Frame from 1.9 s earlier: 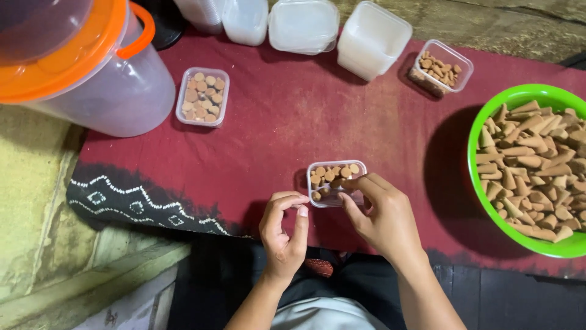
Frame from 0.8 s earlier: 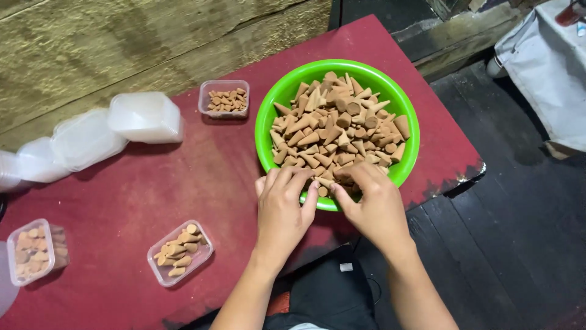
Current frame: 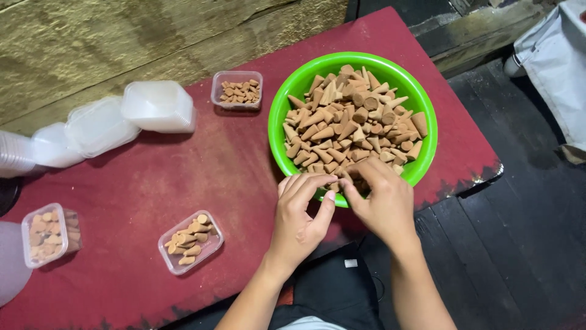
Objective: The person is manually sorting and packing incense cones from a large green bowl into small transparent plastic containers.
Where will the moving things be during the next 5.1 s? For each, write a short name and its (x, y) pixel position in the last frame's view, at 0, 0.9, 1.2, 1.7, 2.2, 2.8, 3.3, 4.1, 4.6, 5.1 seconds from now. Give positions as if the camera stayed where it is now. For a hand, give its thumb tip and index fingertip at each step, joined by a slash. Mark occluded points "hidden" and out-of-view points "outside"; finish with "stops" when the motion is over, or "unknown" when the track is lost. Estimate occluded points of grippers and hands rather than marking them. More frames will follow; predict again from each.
tan incense cone: (346, 177) (313, 211) (294, 229) (236, 283) (212, 295) (193, 283) (178, 280) (197, 232) (161, 258) (155, 262)
left hand: (332, 191)/(340, 182) (257, 252)/(262, 245) (248, 272)/(253, 260) (236, 302)/(225, 276) (196, 311)/(198, 296) (181, 300)/(162, 280) (161, 294)/(150, 289) (122, 279)/(118, 272) (130, 275)/(130, 268) (142, 276)/(148, 265)
right hand: (342, 183)/(346, 176) (313, 216)/(313, 195) (295, 235)/(296, 213) (249, 284)/(246, 277) (226, 294)/(222, 285) (214, 277)/(214, 271) (199, 272)/(196, 263) (199, 237)/(196, 220) (170, 257)/(157, 256) (169, 257)/(156, 262)

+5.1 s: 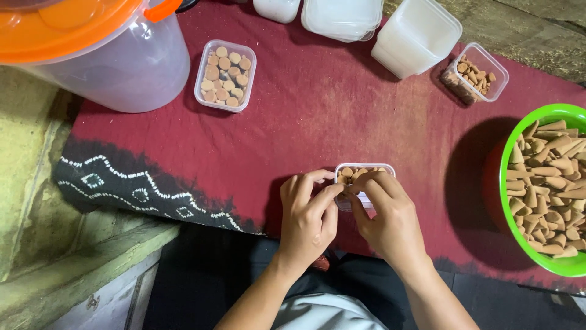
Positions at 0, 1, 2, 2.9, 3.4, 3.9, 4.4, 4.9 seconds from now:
brown incense cone: hidden hidden hidden hidden hidden hidden (578, 250) (572, 280)
left hand: (327, 194)/(343, 189) (325, 197)/(346, 184) (392, 210)/(408, 204) (538, 246)/(550, 237) (542, 241)/(546, 233) (543, 242)/(553, 241) (552, 245)/(571, 239) outside
right hand: (352, 192)/(348, 191) (353, 201)/(343, 196) (422, 214)/(417, 207) (563, 251)/(569, 249) (561, 245)/(569, 241) (536, 237)/(545, 225) (567, 241)/outside (557, 277)/(557, 277)

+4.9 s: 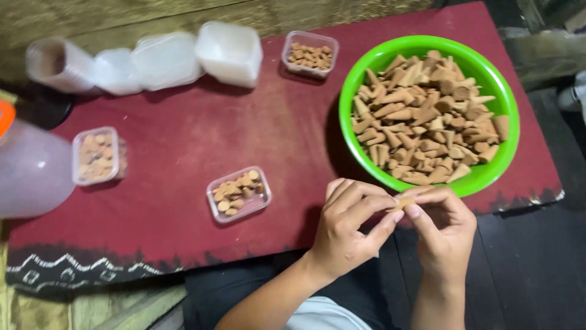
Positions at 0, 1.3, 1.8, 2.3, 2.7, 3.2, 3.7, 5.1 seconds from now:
brown incense cone: (403, 204) (261, 228) (255, 211) (239, 192) (225, 196) (215, 198) (212, 206) (209, 209)
left hand: (400, 209)/(395, 206) (240, 229)/(240, 227) (173, 215)/(181, 208) (179, 209)/(179, 199) (183, 211)/(181, 202) (196, 217)/(197, 214) (205, 217)/(202, 214) (194, 219)/(194, 216)
right hand: (408, 204)/(411, 203) (273, 231)/(274, 222) (255, 217)/(255, 202) (247, 197)/(243, 189) (236, 198)/(228, 193) (220, 203)/(214, 200) (228, 202)/(221, 203) (234, 205)/(224, 203)

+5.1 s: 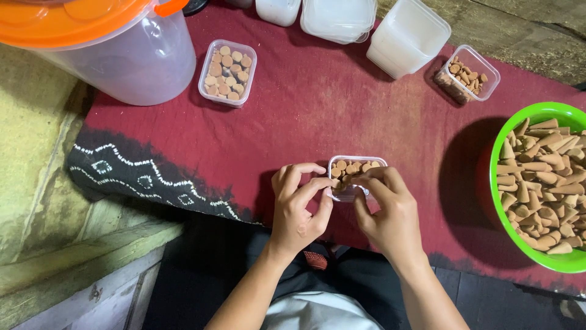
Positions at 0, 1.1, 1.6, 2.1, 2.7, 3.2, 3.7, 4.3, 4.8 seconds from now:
pale tan incense cone: hidden hidden (584, 202) (584, 202) outside (585, 238) (526, 240) (435, 229) (390, 237)
left hand: (328, 189)/(334, 187) (523, 216)/(541, 208) (571, 221)/outside (574, 205)/outside (577, 206)/outside outside (542, 246)/(541, 243) (438, 235)/(446, 228) (391, 247)/(390, 231)
right hand: (360, 190)/(354, 184) (532, 217)/(538, 214) (585, 232)/outside (572, 214)/outside (581, 225)/outside (567, 243)/(577, 235) (517, 252)/(536, 245) (448, 251)/(449, 246) (399, 242)/(401, 241)

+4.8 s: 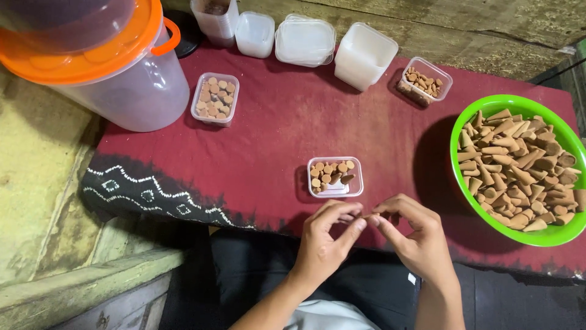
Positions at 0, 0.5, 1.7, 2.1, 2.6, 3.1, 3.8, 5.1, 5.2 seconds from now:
pale tan incense cone: (366, 217) (344, 185) (349, 188) stops
left hand: (364, 221)/(361, 208) (301, 192)/(310, 186) (305, 188)/(313, 184) (339, 189)/(347, 183) (473, 201)/(480, 198) (531, 185)/(543, 178) (519, 182)/(526, 173) (539, 188)/(548, 185) (538, 188)/(548, 187)
right hand: (371, 218)/(374, 218) (351, 186)/(351, 182) (360, 179)/(356, 172) (384, 186)/(383, 179) (492, 199)/(489, 197) (536, 196)/(543, 192) (533, 199)/(544, 194) (541, 195)/(558, 189) (541, 196)/(558, 190)

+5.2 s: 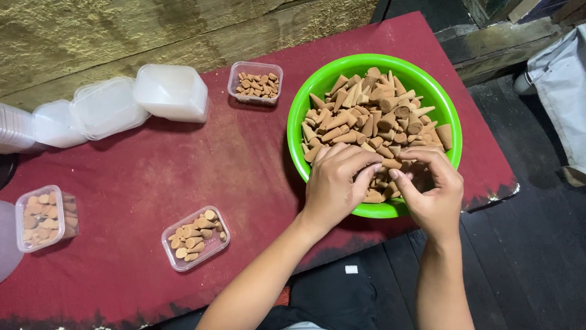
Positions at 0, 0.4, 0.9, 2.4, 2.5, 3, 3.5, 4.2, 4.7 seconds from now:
orange-brown incense cone: (391, 164) (372, 190) (248, 319) outside outside (206, 317) (215, 248) (207, 229) (200, 231)
left hand: (375, 166)/(381, 162) (366, 194)/(369, 184) outside/(240, 324) outside outside outside/(186, 317) (150, 311)/(160, 300) (134, 315)/(146, 303) (153, 280)/(145, 270)
right hand: (390, 167)/(400, 154) (377, 193)/(382, 177) (265, 316)/(266, 296) outside/(239, 318) outside/(238, 314) (217, 316)/(221, 305) (212, 254)/(215, 251) (214, 234)/(211, 224) (208, 231)/(202, 227)

